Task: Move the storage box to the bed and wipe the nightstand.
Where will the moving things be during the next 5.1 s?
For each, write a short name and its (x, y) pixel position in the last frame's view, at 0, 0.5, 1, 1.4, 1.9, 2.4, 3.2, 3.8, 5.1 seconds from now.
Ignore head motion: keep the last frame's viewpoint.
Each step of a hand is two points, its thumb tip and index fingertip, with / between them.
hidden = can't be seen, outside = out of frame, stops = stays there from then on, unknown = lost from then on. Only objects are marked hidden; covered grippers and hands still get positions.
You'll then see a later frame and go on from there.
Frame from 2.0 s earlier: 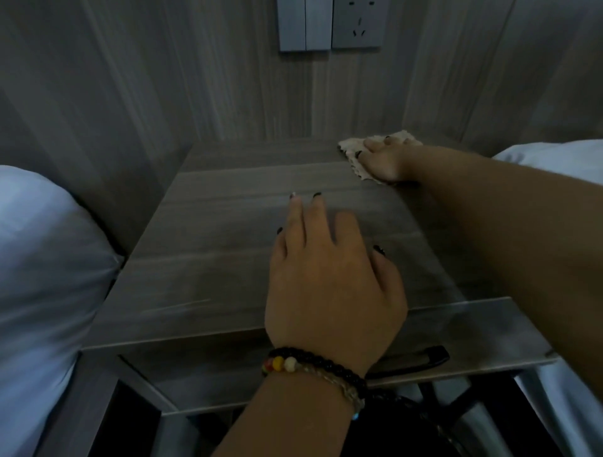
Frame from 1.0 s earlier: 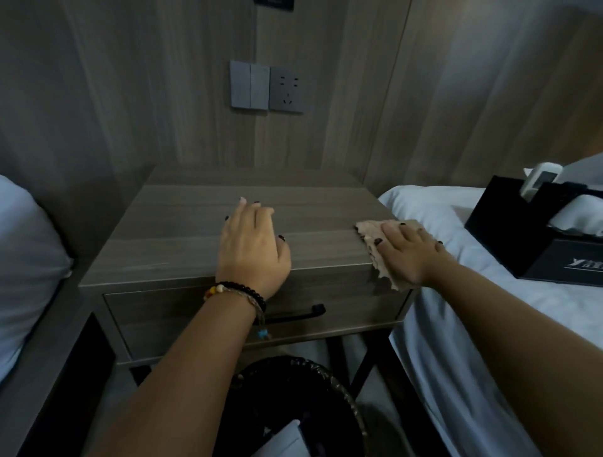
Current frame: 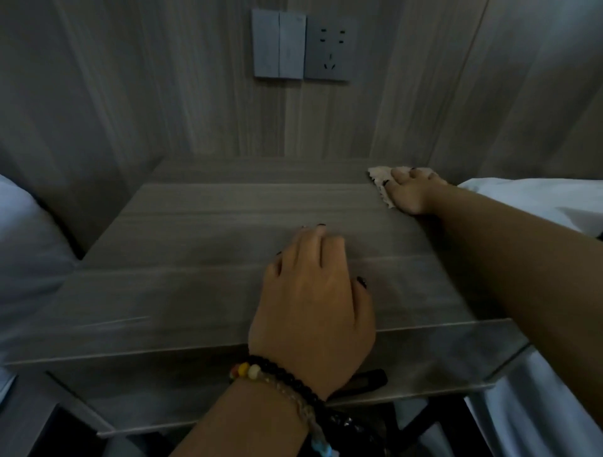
beige cleaning cloth: (398, 182) (374, 173) (403, 237) (385, 272) (237, 283) (154, 247) (190, 170) (271, 171) (299, 263)
left hand: (356, 278)/(338, 253) (319, 264)/(307, 243) (291, 265)/(284, 234) (185, 270)/(174, 233) outside/(69, 235) outside/(71, 250) (90, 229)/(108, 242) (91, 232)/(105, 257) (189, 248)/(187, 225)
right hand: (382, 178)/(393, 168) (356, 171)/(365, 160) (371, 238)/(368, 211) (336, 266)/(347, 232) (179, 279)/(210, 238) (97, 252)/(124, 217) (159, 177)/(180, 158) (240, 171)/(264, 164) (274, 273)/(265, 233)

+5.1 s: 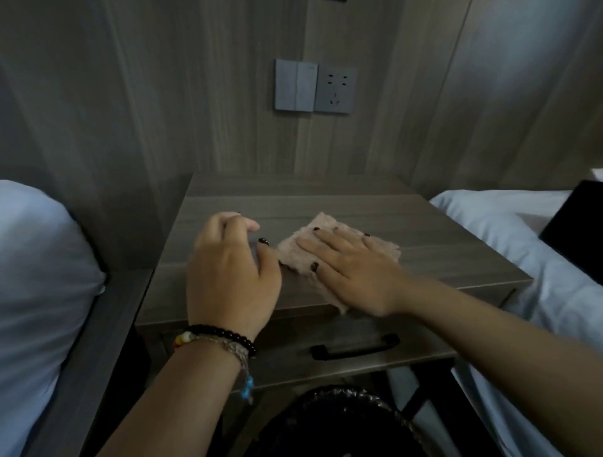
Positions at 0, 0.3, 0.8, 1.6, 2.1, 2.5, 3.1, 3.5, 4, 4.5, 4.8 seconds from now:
beige cleaning cloth: (332, 253) (390, 215) (358, 238) (330, 215) (354, 285) (366, 284) (377, 294) (418, 351) (431, 359) (521, 336) (511, 229)
left hand: (262, 239)/(256, 224) (293, 245)/(282, 232) (293, 243)/(281, 231) (291, 245)/(288, 244) (325, 261)/(331, 248) (365, 288)/(352, 244) (364, 308)/(358, 307) (425, 351)/(380, 328) (437, 359)/(427, 335) (538, 327)/(521, 319) (513, 224)/(500, 226)
right hand: (315, 259)/(302, 232) (380, 214)/(380, 202) (344, 239)/(334, 218) (309, 219)/(306, 205) (351, 266)/(346, 239) (397, 299)/(378, 248) (416, 311)/(397, 276) (467, 355)/(475, 302) (521, 363)/(468, 339) (563, 302)/(558, 272) (584, 278)/(573, 267)

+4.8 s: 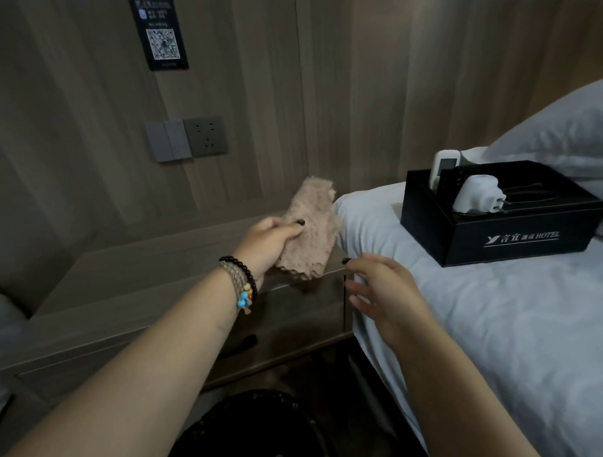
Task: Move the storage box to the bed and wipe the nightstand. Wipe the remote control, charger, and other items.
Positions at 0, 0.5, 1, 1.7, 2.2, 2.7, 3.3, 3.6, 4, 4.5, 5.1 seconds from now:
beige cleaning cloth: (309, 231) (298, 270) (286, 262) stops
black leather storage box: (497, 213) (497, 213) (511, 212) (507, 227) (492, 229) (323, 220) (50, 276) (22, 287) (43, 283) stops
white remote control: (443, 172) (443, 172) (443, 172) (437, 183) (427, 172) (291, 164) (75, 223) (28, 249) (39, 245) (22, 240) outside
left hand: (304, 227)/(300, 230) (313, 228)/(293, 211) (450, 206)/(437, 232) (461, 224)/(451, 253) (454, 222)/(444, 253) (316, 231)/(317, 247) (89, 321)/(47, 274) (69, 328)/(33, 297) (75, 320)/(24, 293) (35, 243)/outside outside
right hand: (345, 260)/(356, 251) (383, 261)/(383, 250) (476, 254)/(474, 248) (492, 248)/(497, 253) (477, 240)/(488, 235) (345, 240)/(350, 223) (181, 273)/(191, 277) (157, 271)/(132, 296) (165, 266)/(149, 284) (184, 258)/(169, 276) (173, 289)/(171, 268)

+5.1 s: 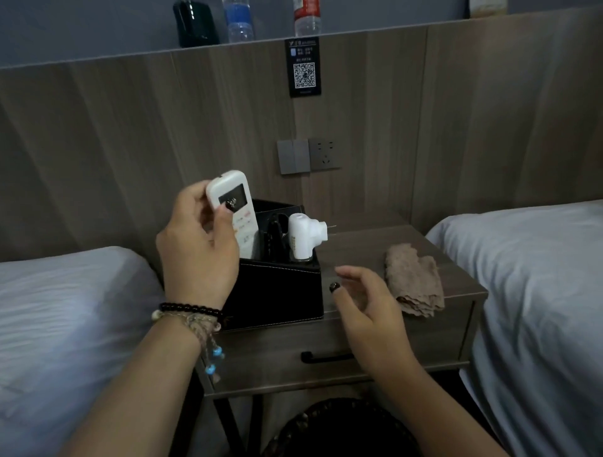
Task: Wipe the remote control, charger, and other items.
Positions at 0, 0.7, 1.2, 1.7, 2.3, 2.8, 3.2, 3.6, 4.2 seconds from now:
beige cleaning cloth: (415, 280) (415, 280) (415, 280) (404, 277) (411, 277) (383, 320) (367, 335) (387, 332) (401, 361)
white remote control: (236, 217) (328, 311) (359, 305) (374, 350) (324, 355) (353, 371) (351, 365) (371, 365) (369, 313)
left hand: (221, 203)/(216, 181) (302, 278)/(301, 263) (381, 310)/(373, 294) (364, 311)/(387, 318) (325, 312)/(361, 328) (356, 328)/(386, 332) (342, 319)/(375, 322) (364, 323)/(393, 327) (362, 282)/(393, 309)
right hand: (335, 288)/(334, 269) (362, 341)/(356, 317) (386, 342)/(378, 318) (396, 264)/(405, 248) (418, 274)/(409, 250) (387, 340)/(368, 286) (378, 363)/(349, 306) (395, 352)/(368, 297) (415, 390)/(377, 327)

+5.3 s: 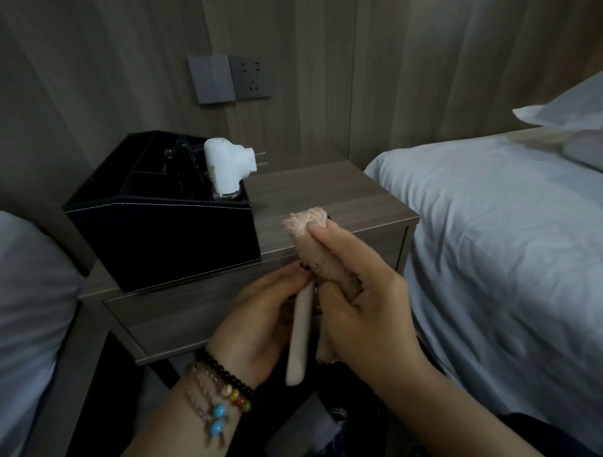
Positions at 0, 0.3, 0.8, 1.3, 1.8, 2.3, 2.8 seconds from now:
beige cleaning cloth: (322, 264) (306, 271) (318, 270) (293, 325) (358, 374) (379, 395) (303, 360)
white remote control: (302, 311) (264, 335) (271, 306) (274, 299) (312, 287) (314, 275) (256, 284)
left hand: (313, 271)/(329, 267) (287, 302)/(293, 286) (281, 261)/(286, 291) (255, 264)/(294, 274) (303, 252)/(325, 259) (326, 245)/(310, 226) (216, 246)/(267, 244)
right hand: (330, 285)/(311, 227) (321, 291)/(293, 236) (323, 291)/(307, 232) (313, 352)/(275, 293) (369, 410)/(335, 343) (373, 371)/(340, 307) (341, 377)/(299, 346)

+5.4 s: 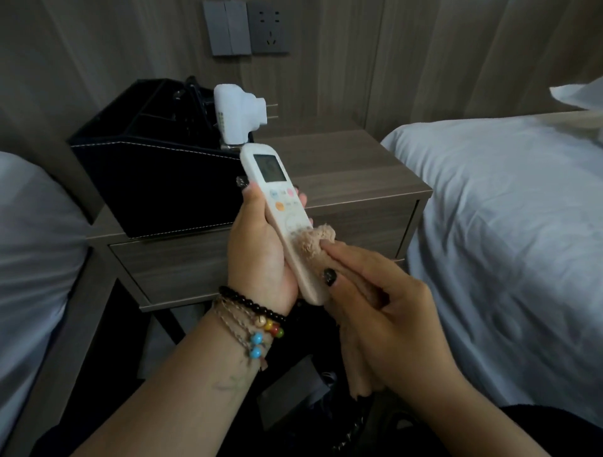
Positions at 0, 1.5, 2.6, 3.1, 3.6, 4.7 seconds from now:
beige cleaning cloth: (344, 292) (375, 294) (333, 276) (374, 281) (405, 285) (428, 237)
white remote control: (285, 221) (333, 274) (285, 221) (300, 211) (318, 200) (368, 158)
left hand: (251, 176)/(285, 181) (323, 276)/(344, 263) (239, 181)/(293, 181) unknown
right hand: (336, 277)/(326, 246) (369, 258)/(347, 231) (333, 269)/(320, 233) unknown

